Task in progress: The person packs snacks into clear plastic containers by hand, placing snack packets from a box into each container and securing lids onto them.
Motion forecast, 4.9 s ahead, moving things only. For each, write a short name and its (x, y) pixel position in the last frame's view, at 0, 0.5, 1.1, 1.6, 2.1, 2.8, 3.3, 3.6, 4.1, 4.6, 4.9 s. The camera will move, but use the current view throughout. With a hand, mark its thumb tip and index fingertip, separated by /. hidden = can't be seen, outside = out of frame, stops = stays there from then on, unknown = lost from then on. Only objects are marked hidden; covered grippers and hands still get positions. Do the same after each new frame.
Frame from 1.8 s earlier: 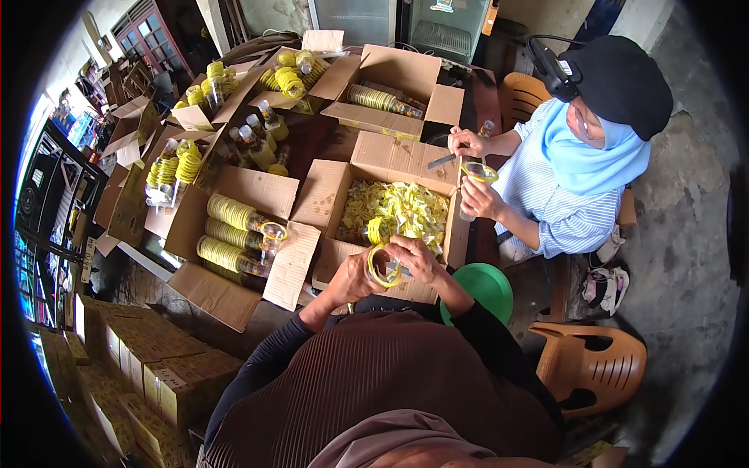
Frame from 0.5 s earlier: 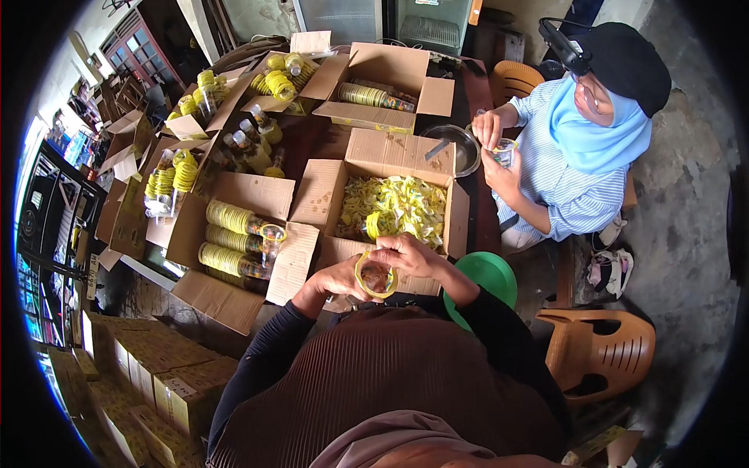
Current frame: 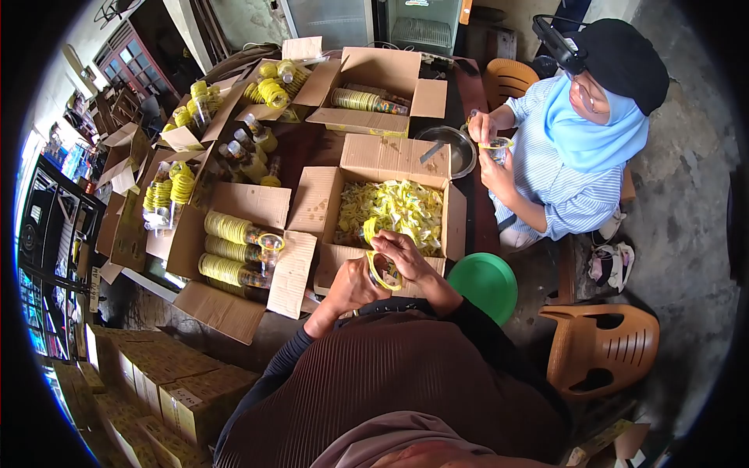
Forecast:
clear plastic cup with yellow rim: (385, 270) (383, 268) (382, 268) (381, 268) (386, 267) (378, 271) (384, 271) (388, 266) (361, 260) (355, 264) (363, 271)
left hand: (382, 284)/(378, 265) (383, 282)/(372, 262) (388, 284)/(367, 241) (387, 290)/(372, 251) (389, 276)/(376, 248) (382, 291)/(381, 252) (388, 283)/(379, 252) (387, 267)/(377, 250) (378, 272)/(356, 243) (361, 267)/(352, 244) (363, 273)/(361, 256)
right hand: (375, 238)/(376, 249) (374, 237)/(376, 247) (380, 269)/(390, 253) (383, 259)/(387, 254) (390, 241)/(386, 252) (377, 252)/(387, 247) (380, 247)/(395, 254) (383, 233)/(390, 244) (408, 230)/(426, 230) (400, 261)/(408, 253) (386, 255)/(394, 248)

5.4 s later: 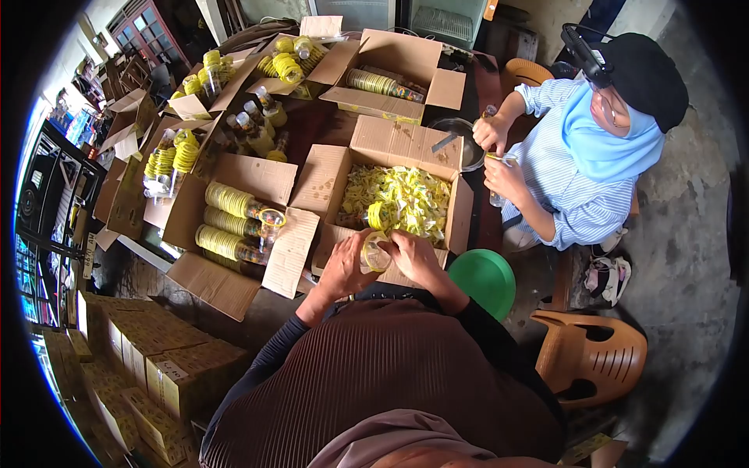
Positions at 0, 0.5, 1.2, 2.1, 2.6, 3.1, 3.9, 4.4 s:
clear plastic cup with yellow rim: (374, 253) (370, 257) (375, 247) (369, 224) (363, 235) (367, 236) (376, 234) (376, 222)
small metal blade: hidden hidden hidden (394, 258) (394, 251) (402, 237) hidden hidden
left hand: (379, 270)/(371, 227) (378, 262)/(376, 232) (375, 227)/(375, 224) (384, 250)/(371, 192) (369, 249)/(360, 205) (363, 249)/(355, 207) (375, 242)/(371, 202) (387, 236)/(380, 203)
right hand: (381, 243)/(393, 240) (382, 247)/(392, 245) (386, 233)/(390, 229) (401, 205)/(399, 224) (400, 253)/(409, 231) (409, 243)/(413, 237) (396, 247)/(392, 237) (402, 235)/(403, 228)

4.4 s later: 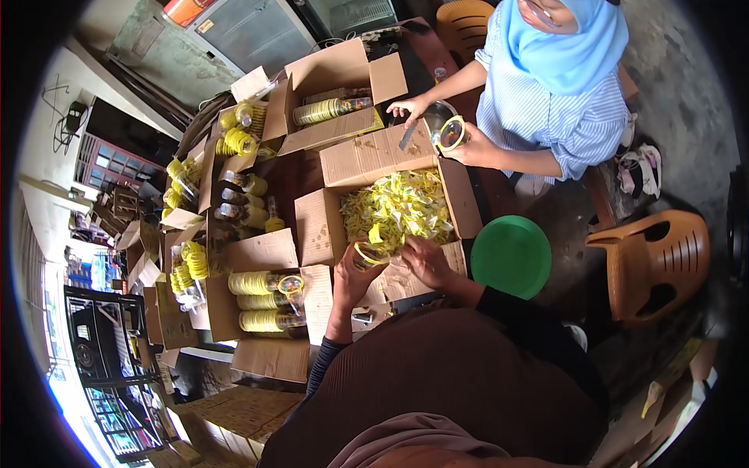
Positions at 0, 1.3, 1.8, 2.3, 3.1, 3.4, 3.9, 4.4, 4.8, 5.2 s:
clear plastic cup with yellow rim: (371, 254) (380, 287) (362, 293) (359, 294) (345, 311) (332, 305) (341, 292) (351, 286) (339, 288) (344, 289)
left hand: (387, 261)/(366, 235) (392, 300)/(378, 271) (369, 301)/(356, 271) (371, 299)/(357, 276) (361, 319)/(335, 292) (352, 313)/(321, 282) (362, 304)/(332, 272) (356, 294)/(344, 265) (341, 296)/(326, 272) (353, 292)/(346, 292)
right hand: (403, 252)/(400, 246) (407, 267)/(406, 262) (414, 255)/(416, 248) (381, 286)/(376, 277) (507, 245)/(505, 237) (498, 252)/(499, 238) (509, 259)/(512, 250) (453, 255)/(450, 236) (410, 257)/(408, 241) (416, 251)/(417, 247)

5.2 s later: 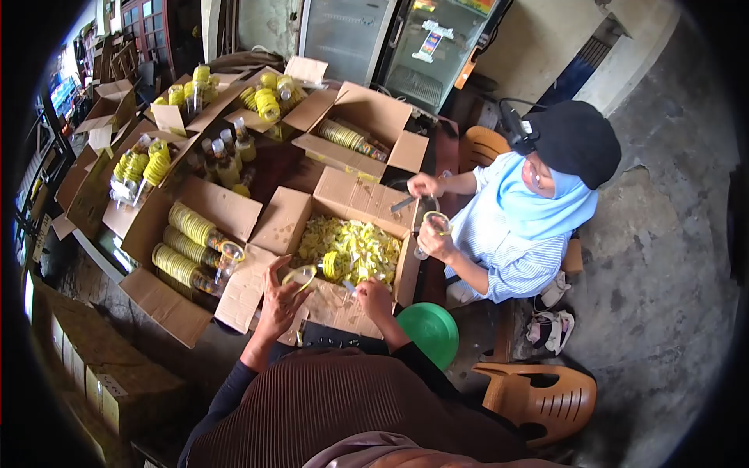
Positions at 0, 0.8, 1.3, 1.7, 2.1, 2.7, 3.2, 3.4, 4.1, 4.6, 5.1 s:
clear plastic cup with yellow rim: (302, 282) (337, 266) (347, 274) (344, 268) (345, 269) (355, 272) (350, 274) (351, 278) (342, 280) stops
left hand: (310, 289)/(302, 286) (337, 278)/(340, 269) (342, 290)/(353, 280) (338, 278)/(347, 270) (337, 279)/(345, 271) (348, 285)/(355, 279) (346, 279)/(342, 276) (347, 282)/(342, 280) (343, 290)/(341, 287) stops
right hand: (355, 292)/(358, 289) (359, 278)/(360, 271) (363, 274)/(366, 267) (363, 278)/(365, 274) (364, 278)/(368, 273) (370, 274)/(374, 269) (364, 285)/(368, 281) (362, 288)/(364, 286) (363, 289)/(367, 284) (363, 286)/(366, 282) (354, 287)/(356, 284)

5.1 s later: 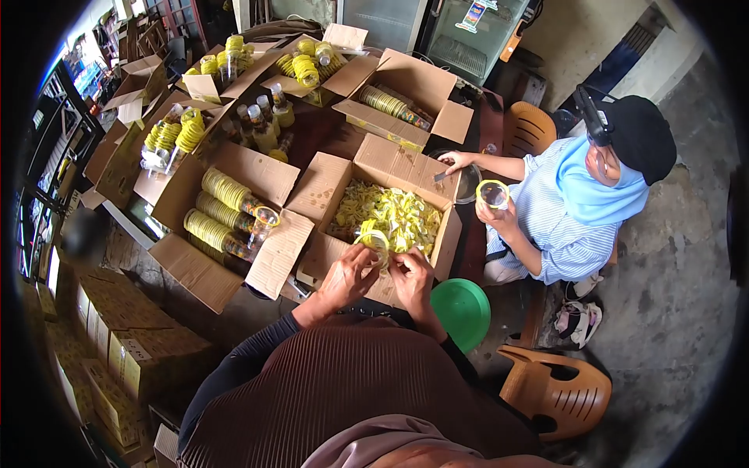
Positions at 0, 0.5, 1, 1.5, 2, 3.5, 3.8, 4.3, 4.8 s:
clear plastic cup with yellow rim: (374, 249) (372, 256) (375, 255) (374, 252) (377, 252) (380, 251) (384, 262) (374, 262) (355, 260)
left hand: (376, 265)/(376, 257) (374, 269)/(372, 265) (375, 269)/(378, 263) (367, 262)/(374, 252) (369, 265)/(378, 255) (371, 268)/(381, 257) (373, 276)/(386, 267) (369, 279)/(379, 270) (360, 264)/(356, 258)

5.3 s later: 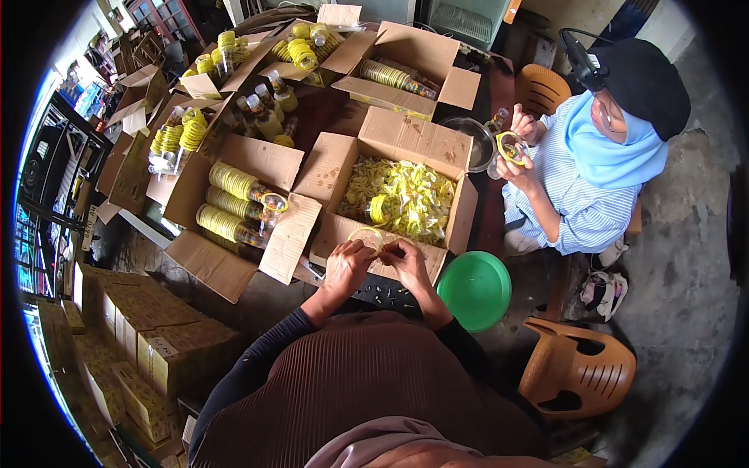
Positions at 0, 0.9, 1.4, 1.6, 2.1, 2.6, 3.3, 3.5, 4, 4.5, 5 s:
clear plastic cup with yellow rim: (366, 245) (362, 254) (362, 262) (359, 261) (365, 241) (275, 191) (271, 198) stops
left hand: (370, 255)/(369, 249) (357, 273)/(364, 264) (353, 278)/(358, 273) (351, 276)/(354, 272) (357, 252)/(359, 249) (271, 198)/(271, 191) (273, 200)/(274, 194) (277, 203)/(275, 200) (316, 196)/(316, 185) (369, 224)/(372, 191) (364, 229)/(363, 183)
right hand: (380, 251)/(383, 245) (389, 250)/(387, 250) (411, 215)/(422, 201) (400, 225)/(404, 212) (384, 231)/(384, 235) (409, 202)/(413, 200) (408, 217)/(408, 212) (387, 213)/(396, 209) (376, 213)/(383, 211) (366, 218)/(371, 216) (395, 214)/(402, 212)

